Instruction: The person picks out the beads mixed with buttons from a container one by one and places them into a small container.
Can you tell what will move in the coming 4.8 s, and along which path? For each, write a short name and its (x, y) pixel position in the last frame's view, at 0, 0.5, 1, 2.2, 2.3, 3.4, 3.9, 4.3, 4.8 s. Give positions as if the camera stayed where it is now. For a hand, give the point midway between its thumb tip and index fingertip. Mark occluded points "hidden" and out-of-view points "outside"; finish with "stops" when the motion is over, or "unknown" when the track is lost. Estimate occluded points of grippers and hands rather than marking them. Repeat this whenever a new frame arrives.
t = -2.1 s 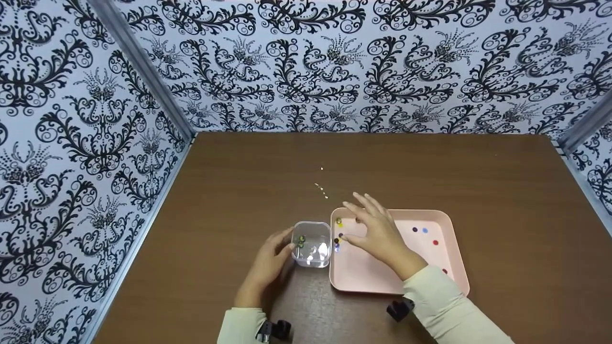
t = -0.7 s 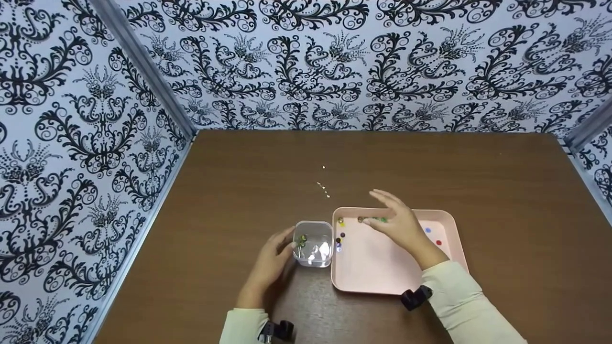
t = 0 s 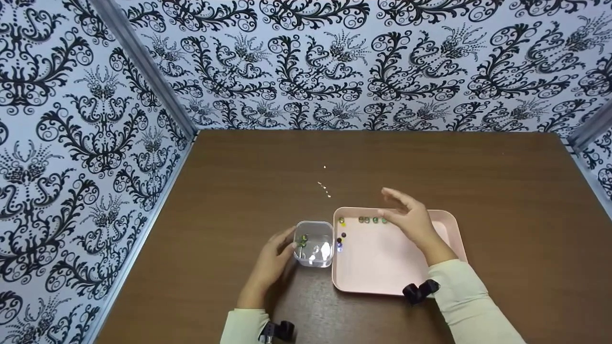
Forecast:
right hand: (382, 203) (387, 202) (387, 206) (386, 217) (386, 217) (383, 224) stops

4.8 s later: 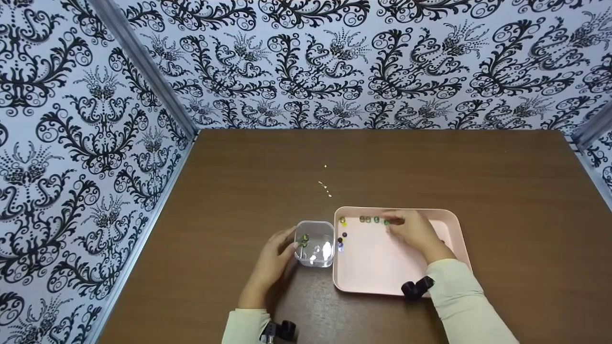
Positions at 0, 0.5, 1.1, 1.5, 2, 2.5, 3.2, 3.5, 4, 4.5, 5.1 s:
green glass marble bead: (386, 223) (386, 222) (387, 224) (387, 224) (386, 223) (386, 222) (384, 221) (383, 221) (379, 220) (376, 219) (372, 218)
right hand: (388, 223) (388, 224) (388, 223) (388, 224) (386, 222) (388, 221) (387, 219) (384, 219) (380, 219) (377, 217) (374, 216)

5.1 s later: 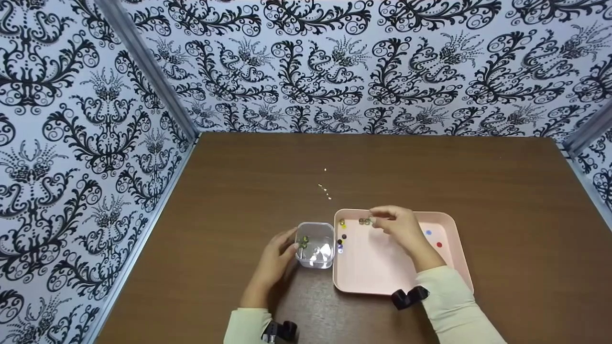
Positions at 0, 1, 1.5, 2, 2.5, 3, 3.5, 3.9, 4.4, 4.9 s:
green glass marble bead: (372, 220) (363, 219) (355, 219) (346, 220) (336, 221) (329, 225) (324, 232) (318, 236) stops
right hand: (374, 218) (364, 216) (355, 218) (347, 219) (336, 221) (329, 225) (324, 231) (318, 235) (315, 239) (313, 240)

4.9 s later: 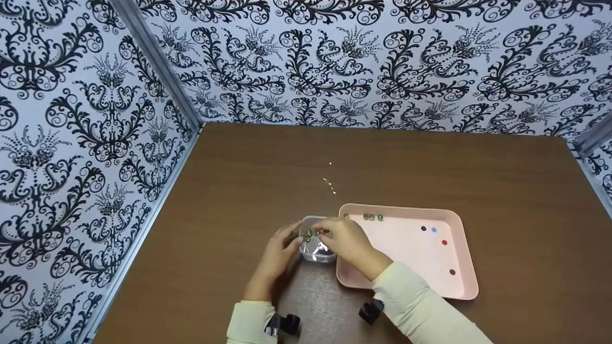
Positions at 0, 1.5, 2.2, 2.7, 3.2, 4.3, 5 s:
green glass marble bead: (318, 232) (306, 249) stops
right hand: (317, 234) (321, 232) (331, 225) (341, 219) (352, 216) (372, 212) (377, 213)

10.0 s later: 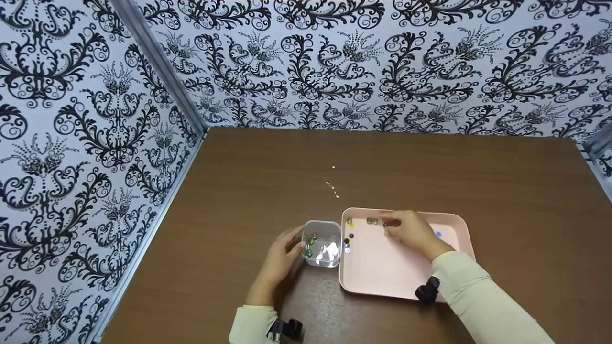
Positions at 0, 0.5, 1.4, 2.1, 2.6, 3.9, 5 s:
right hand: (385, 226) (387, 226) (385, 226) (387, 223) (387, 220) (389, 213) (379, 213)

